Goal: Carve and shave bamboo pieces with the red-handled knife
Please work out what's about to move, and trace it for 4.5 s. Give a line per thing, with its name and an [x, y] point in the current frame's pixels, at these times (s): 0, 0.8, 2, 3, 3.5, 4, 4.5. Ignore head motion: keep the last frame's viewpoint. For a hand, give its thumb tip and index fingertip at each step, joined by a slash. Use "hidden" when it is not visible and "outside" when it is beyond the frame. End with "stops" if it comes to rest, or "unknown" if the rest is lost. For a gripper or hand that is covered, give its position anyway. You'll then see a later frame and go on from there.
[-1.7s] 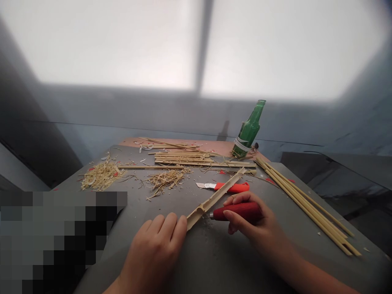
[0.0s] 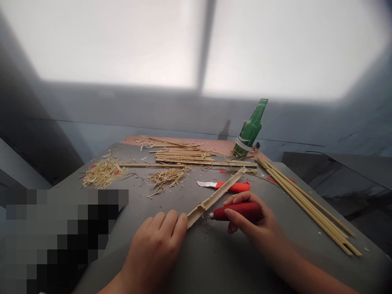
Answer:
left hand: [166, 230]/[182, 222] [167, 230]/[183, 222] [166, 233]/[180, 225] [166, 232]/[180, 225] [178, 231]/[190, 225] [193, 242]/[203, 226] [196, 243]/[203, 230]

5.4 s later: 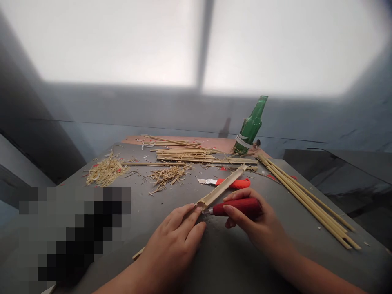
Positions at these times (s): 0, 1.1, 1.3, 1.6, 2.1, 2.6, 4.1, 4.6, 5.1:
left hand: [197, 237]/[204, 226] [199, 238]/[204, 226] [199, 237]/[204, 225] [199, 237]/[205, 223] [192, 225]/[198, 221] [185, 214]/[190, 215] [160, 183]/[174, 183] [179, 213]/[179, 217] [176, 216]/[175, 222]
right hand: [224, 204]/[231, 202] [225, 206]/[231, 202] [225, 206]/[231, 202] [226, 207]/[232, 202] [229, 215]/[232, 205] [228, 210]/[231, 204] [239, 209]/[237, 202] [237, 207]/[236, 201] [237, 204]/[233, 195]

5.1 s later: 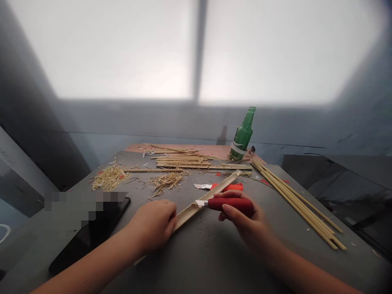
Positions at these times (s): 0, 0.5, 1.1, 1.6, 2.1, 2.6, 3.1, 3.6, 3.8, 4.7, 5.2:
wide split bamboo piece: [197, 205] [195, 195] [203, 217] [199, 214] [200, 214] [198, 217] stops
dark red wooden-handled carving knife: [228, 205] [259, 190] [238, 195] [229, 224] [215, 233] [214, 240] [220, 249] [222, 255] [221, 255] [222, 249] [221, 248]
left hand: [172, 218]/[171, 224] [165, 203]/[163, 211] [176, 219]/[174, 227] [166, 224]/[172, 229] [175, 222]/[177, 226] [168, 225]/[176, 229] [166, 227]/[176, 231] [170, 228]/[174, 234] [180, 227]/[176, 230] [182, 220]/[177, 227] [181, 220]/[178, 229]
right hand: [223, 204]/[222, 197] [254, 187]/[255, 183] [234, 193]/[233, 189] [218, 226]/[215, 212] [213, 237]/[206, 235] [211, 238]/[204, 239] [210, 241]/[205, 240] [208, 240]/[202, 240] [208, 241]/[203, 241] [207, 237]/[204, 236] [205, 234]/[202, 234]

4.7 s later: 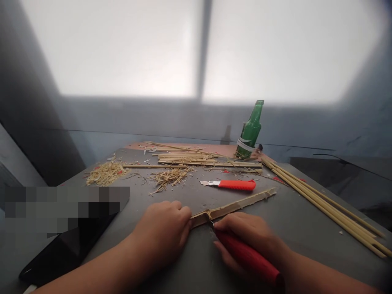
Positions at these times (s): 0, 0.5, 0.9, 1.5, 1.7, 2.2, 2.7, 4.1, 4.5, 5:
dark red wooden-handled carving knife: [242, 252] [241, 252] [241, 250] [241, 249] [242, 249] [243, 250] [250, 254] [244, 221] [244, 224] [245, 226]
right hand: [221, 238]/[216, 236] [218, 234]/[215, 234] [218, 237]/[213, 234] [218, 235]/[214, 233] [218, 235]/[215, 233] [220, 236]/[215, 234] [222, 239]/[219, 237] [217, 218]/[218, 223] [216, 222]/[217, 223] [216, 224]/[216, 221]

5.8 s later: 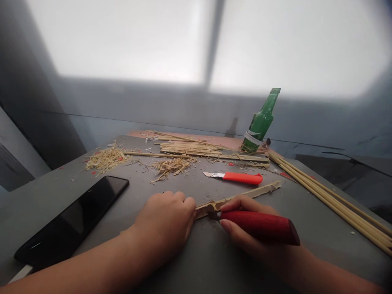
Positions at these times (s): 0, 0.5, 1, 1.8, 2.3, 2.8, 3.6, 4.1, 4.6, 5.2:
dark red wooden-handled carving knife: [255, 225] [258, 223] [254, 223] [252, 228] [251, 226] [248, 226] [248, 222] [248, 220] [249, 215] [249, 211]
right hand: [221, 221]/[220, 216] [222, 218]/[222, 218] [219, 220]/[219, 216] [218, 228]/[217, 219] [217, 226]/[216, 217] [215, 229]/[214, 218] [215, 227]/[214, 217] [215, 224]/[217, 217] [214, 219]/[217, 213] [216, 215]/[217, 212]

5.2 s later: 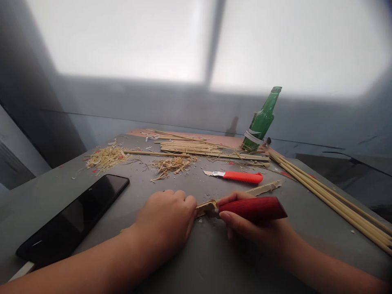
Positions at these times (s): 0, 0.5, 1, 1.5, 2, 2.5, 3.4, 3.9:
wide split bamboo piece: [213, 205] [213, 205] [212, 205] [212, 205] [212, 205] [216, 198] [227, 197] [224, 197]
dark red wooden-handled carving knife: [249, 209] [249, 211] [247, 216] [247, 215] [251, 220] [270, 229] [269, 217] [270, 225]
left hand: [188, 210]/[183, 218] [189, 210]/[183, 217] [189, 210]/[184, 217] [189, 210]/[183, 217] [187, 209]/[183, 217] [180, 202]/[181, 211] [201, 200]/[200, 202] [200, 198]/[197, 205]
right hand: [216, 213]/[217, 210] [215, 215]/[217, 212] [213, 220]/[216, 214] [214, 221]/[215, 214] [217, 223]/[218, 213] [236, 205]/[229, 201] [248, 195]/[241, 194] [251, 200]/[239, 198]

